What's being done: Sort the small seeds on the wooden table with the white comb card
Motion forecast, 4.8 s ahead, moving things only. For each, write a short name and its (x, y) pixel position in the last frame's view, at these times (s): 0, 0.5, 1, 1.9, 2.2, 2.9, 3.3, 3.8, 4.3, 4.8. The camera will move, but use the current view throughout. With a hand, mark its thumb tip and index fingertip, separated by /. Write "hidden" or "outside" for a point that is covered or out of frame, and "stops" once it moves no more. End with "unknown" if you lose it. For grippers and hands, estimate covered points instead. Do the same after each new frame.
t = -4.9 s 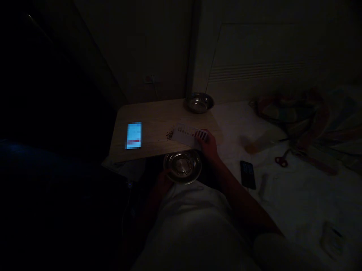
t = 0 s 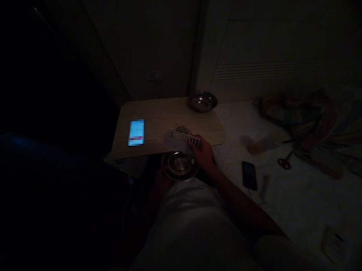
white slotted comb card: (181, 142) (186, 137) (187, 142) (197, 139) (198, 135) (195, 137) (195, 137) (193, 139) (191, 143) (195, 137)
right hand: (190, 143)/(190, 140) (193, 138)/(193, 134) (196, 143)/(197, 140) (206, 139)/(208, 137) (207, 137)/(208, 135) (203, 139)/(204, 137) (203, 140)/(204, 138) (201, 140)/(202, 139) (200, 143)/(202, 141) (204, 138)/(205, 136)

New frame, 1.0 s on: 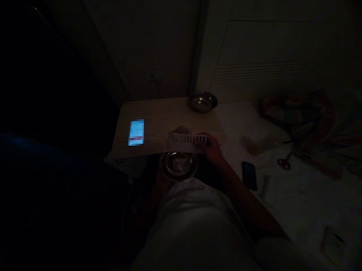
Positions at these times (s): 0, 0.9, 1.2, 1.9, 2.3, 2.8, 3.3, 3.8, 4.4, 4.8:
white slotted comb card: (187, 142) (197, 139) (198, 135) (195, 137) (195, 137) (193, 139) (191, 143) (195, 137) stops
right hand: (196, 143)/(197, 140) (206, 139)/(208, 137) (207, 137)/(208, 135) (203, 139)/(204, 137) (203, 140)/(204, 138) (201, 140)/(202, 139) (200, 143)/(201, 141) (204, 138)/(205, 136) stops

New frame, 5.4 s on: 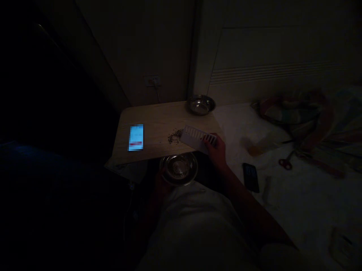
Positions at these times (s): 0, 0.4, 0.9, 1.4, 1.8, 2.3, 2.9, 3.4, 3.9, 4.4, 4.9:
white slotted comb card: (198, 139) (195, 139) (194, 140) (191, 142) (190, 142) (187, 146) (194, 143) (196, 142) (193, 142) (190, 143) (188, 143)
right hand: (205, 141)/(205, 138) (203, 141)/(203, 138) (202, 142)/(202, 139) (199, 142)/(199, 141) (198, 143)/(198, 141) (196, 147)/(196, 144) (202, 144)/(204, 141) (205, 142)/(206, 140) (201, 144)/(202, 141) (198, 144)/(199, 142) (196, 144)/(197, 142)

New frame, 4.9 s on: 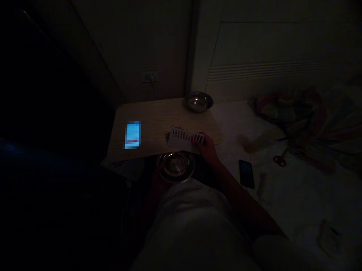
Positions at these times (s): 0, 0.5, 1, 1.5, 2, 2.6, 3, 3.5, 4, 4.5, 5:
white slotted comb card: (186, 140) (189, 140) (185, 138) (187, 138) (192, 133) (188, 135) (186, 136) (185, 137) (191, 140) (195, 145) (185, 137)
right hand: (193, 141)/(194, 139) (198, 141)/(200, 138) (194, 139)/(195, 137) (193, 138)/(195, 136) (199, 135)/(200, 133) (195, 137)/(196, 134) (193, 137)/(194, 134) (193, 139)/(194, 136) (199, 139)/(201, 137) (204, 144)/(206, 141) (193, 136)/(195, 134)

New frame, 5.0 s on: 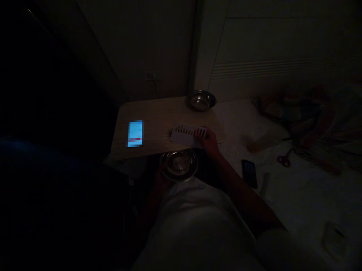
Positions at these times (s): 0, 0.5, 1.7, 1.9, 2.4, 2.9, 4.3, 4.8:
white slotted comb card: (188, 136) (187, 135) (185, 141) (188, 137) (182, 140) (191, 136) (190, 137) (205, 135)
right hand: (195, 135)/(197, 133) (195, 135)/(196, 133) (193, 140)/(195, 137) (195, 137)/(198, 134) (190, 141)/(191, 138) (199, 138)/(200, 135) (199, 139)/(200, 135) (216, 132)/(216, 130)

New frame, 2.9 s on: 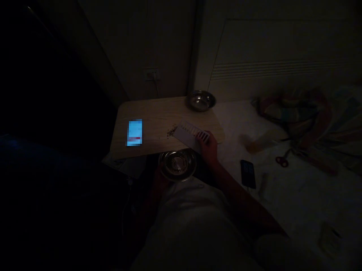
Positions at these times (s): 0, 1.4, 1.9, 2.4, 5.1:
white slotted comb card: (191, 135) (190, 137) (205, 135) (197, 130) (196, 131)
right hand: (198, 138)/(200, 135) (199, 139)/(199, 135) (216, 132)/(216, 131) (206, 128)/(205, 127) (204, 132)/(206, 131)

